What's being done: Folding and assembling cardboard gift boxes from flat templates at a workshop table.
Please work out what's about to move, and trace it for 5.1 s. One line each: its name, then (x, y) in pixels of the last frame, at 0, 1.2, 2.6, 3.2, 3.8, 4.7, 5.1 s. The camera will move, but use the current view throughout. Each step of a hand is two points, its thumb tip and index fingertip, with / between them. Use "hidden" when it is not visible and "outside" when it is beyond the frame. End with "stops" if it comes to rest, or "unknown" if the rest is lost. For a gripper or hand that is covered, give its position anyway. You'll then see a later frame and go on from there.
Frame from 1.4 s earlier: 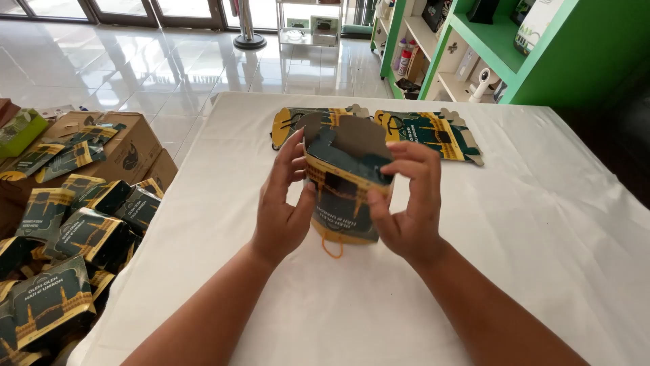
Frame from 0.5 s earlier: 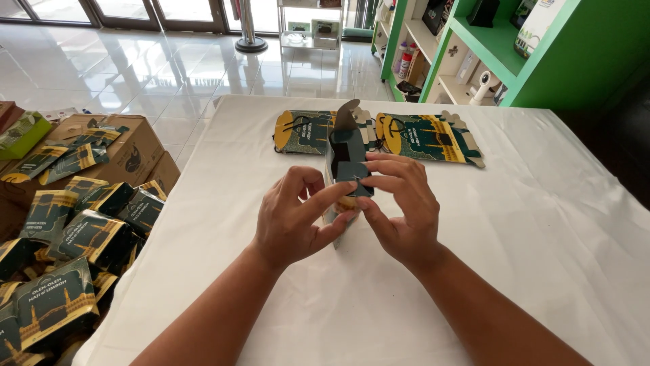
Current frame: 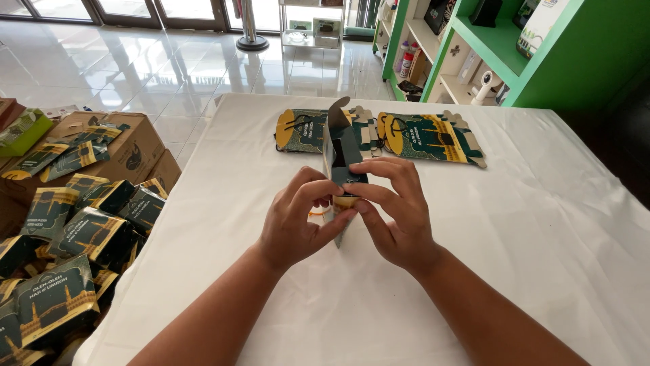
green and gold gift box with orange cord: (344, 175) (350, 170) (359, 183) (348, 182) (336, 184) (336, 182) (331, 177)
left hand: (353, 212)/(339, 189) (323, 190)/(323, 157) (345, 203)/(330, 201) (332, 191)/(343, 177) (354, 198)/(356, 190) (343, 197)/(342, 185) (339, 191)/(338, 184)
right hand: (357, 201)/(345, 191) (393, 170)/(374, 171) (355, 192)/(366, 200) (381, 208)/(343, 162) (377, 230)/(329, 172) (350, 193)/(348, 174) (346, 203)/(349, 164)

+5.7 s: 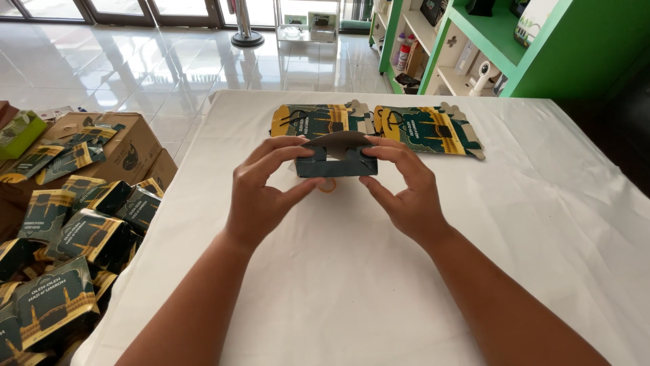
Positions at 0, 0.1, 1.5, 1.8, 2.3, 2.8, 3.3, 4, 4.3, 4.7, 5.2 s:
green and gold gift box with orange cord: (336, 159) (334, 159) (355, 194) (336, 173) (344, 183) (347, 184) (347, 185) (346, 177) (342, 173) (338, 188) (341, 197)
left hand: (322, 184)/(310, 152) (317, 181)/(309, 152) (358, 246)/(361, 201) (345, 220)/(326, 168) (351, 233)/(338, 190) (352, 232)/(333, 189) (352, 234)/(334, 192) (356, 216)/(336, 183) (355, 211)/(300, 128) (347, 210)/(326, 166) (354, 227)/(333, 181)
right hand: (363, 177)/(365, 149) (363, 177)/(365, 149) (384, 168)/(372, 157) (360, 182)/(352, 152) (349, 193)/(346, 158) (359, 182)/(361, 160) (355, 189)/(354, 162) (333, 213)/(371, 147) (345, 199)/(367, 143) (344, 209)/(354, 168) (347, 216)/(358, 181)

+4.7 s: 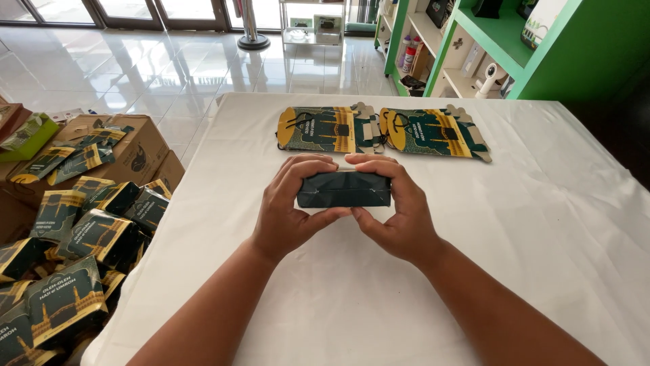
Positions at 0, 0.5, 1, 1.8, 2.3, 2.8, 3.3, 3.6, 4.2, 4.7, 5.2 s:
green and gold gift box with orange cord: (343, 189) (347, 198) (349, 198) (352, 128) (340, 172) (352, 184) (349, 183) (348, 183) (354, 185) (350, 185) (347, 188)
left hand: (352, 211)/(332, 168) (359, 228)/(338, 182) (358, 226)/(340, 183) (347, 183)/(325, 154) (365, 219)/(323, 150) (358, 223)/(336, 156) (359, 225)/(337, 157) (358, 225)/(334, 157) (361, 227)/(336, 156) (361, 225)/(332, 155) (367, 218)/(316, 136)
right hand: (349, 210)/(359, 170) (352, 218)/(363, 183) (355, 216)/(364, 182) (377, 163)/(373, 147) (357, 201)/(359, 147) (387, 200)/(362, 171) (384, 200)/(372, 204) (384, 193)/(376, 191) (381, 193)/(377, 171) (374, 201)/(369, 163) (370, 187)/(369, 158)

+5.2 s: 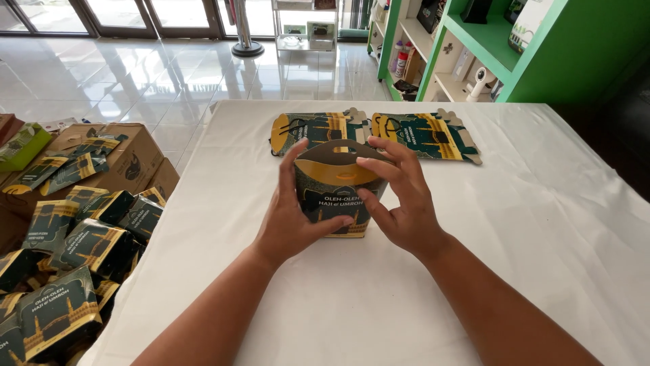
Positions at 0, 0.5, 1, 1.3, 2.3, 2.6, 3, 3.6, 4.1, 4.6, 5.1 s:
left hand: (358, 222)/(307, 142) (327, 194)/(328, 166) (324, 190)/(329, 174) (323, 193)/(315, 173) (317, 178)/(284, 165) (336, 206)/(323, 162) (345, 216)/(340, 170) (326, 193)/(332, 175) (331, 187)/(327, 181) (300, 172)/(330, 181) (342, 207)/(336, 175)
right hand: (361, 191)/(360, 163) (356, 194)/(351, 163) (355, 196)/(344, 176) (363, 189)/(358, 166) (359, 197)/(376, 150) (339, 227)/(363, 160) (344, 214)/(347, 173) (347, 188)/(359, 165) (354, 181)/(353, 176) (367, 172)/(350, 178) (367, 172)/(356, 171)

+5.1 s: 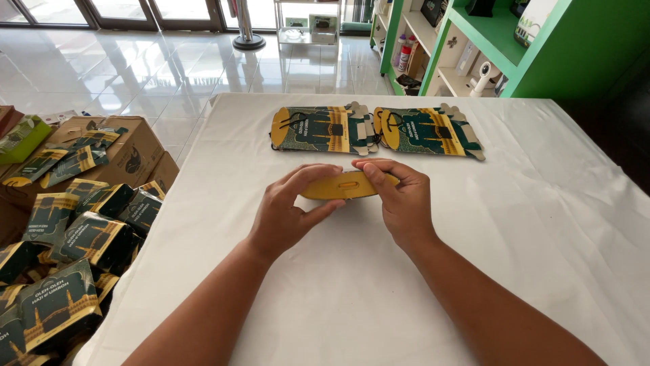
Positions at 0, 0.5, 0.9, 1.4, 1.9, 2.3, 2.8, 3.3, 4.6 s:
green and gold gift box with orange cord: (347, 185) (337, 186) (343, 186) (332, 183) (340, 167) (341, 162) (379, 156) (144, 179) (73, 300)
green and gold gift box with black cord: (320, 129) (320, 129) (320, 129) (320, 129) (320, 129) (320, 129) (320, 129) (320, 129) (298, 133)
left hand: (343, 202)/(337, 170) (340, 202)/(339, 182) (341, 201)/(339, 182) (326, 179)/(304, 144) (343, 189)/(304, 158) (327, 170)/(335, 157) (387, 196)/(364, 160) (152, 195)/(129, 193) (322, 208)/(320, 190)
right hand: (368, 167)/(358, 166) (346, 188)/(345, 185) (364, 193)/(362, 188) (341, 205)/(353, 157) (347, 187)/(358, 165) (365, 175)/(387, 142) (445, 173)/(427, 170) (474, 188)/(457, 200) (324, 157)/(318, 134)

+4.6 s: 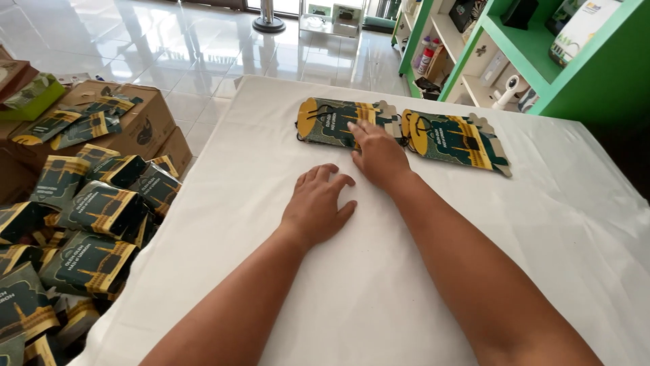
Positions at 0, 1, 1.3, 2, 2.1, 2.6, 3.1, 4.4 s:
green and gold gift box with black cord: (345, 124) (379, 173) (380, 177) (401, 171) (401, 172) (399, 171) (410, 183) (414, 183)
left hand: (353, 203)/(351, 185) (349, 165)/(356, 161) (350, 166)/(348, 156) (354, 164)/(353, 158) (354, 165)/(352, 157) (365, 174)/(352, 146) (394, 209)/(357, 134) (390, 212)/(346, 134)
right hand: (355, 151)/(350, 127) (409, 179)/(395, 177) (417, 183)/(424, 132) (410, 173)/(392, 175) (409, 174)/(390, 175) (410, 177)/(402, 153) (399, 195)/(402, 148) (408, 183)/(409, 157)

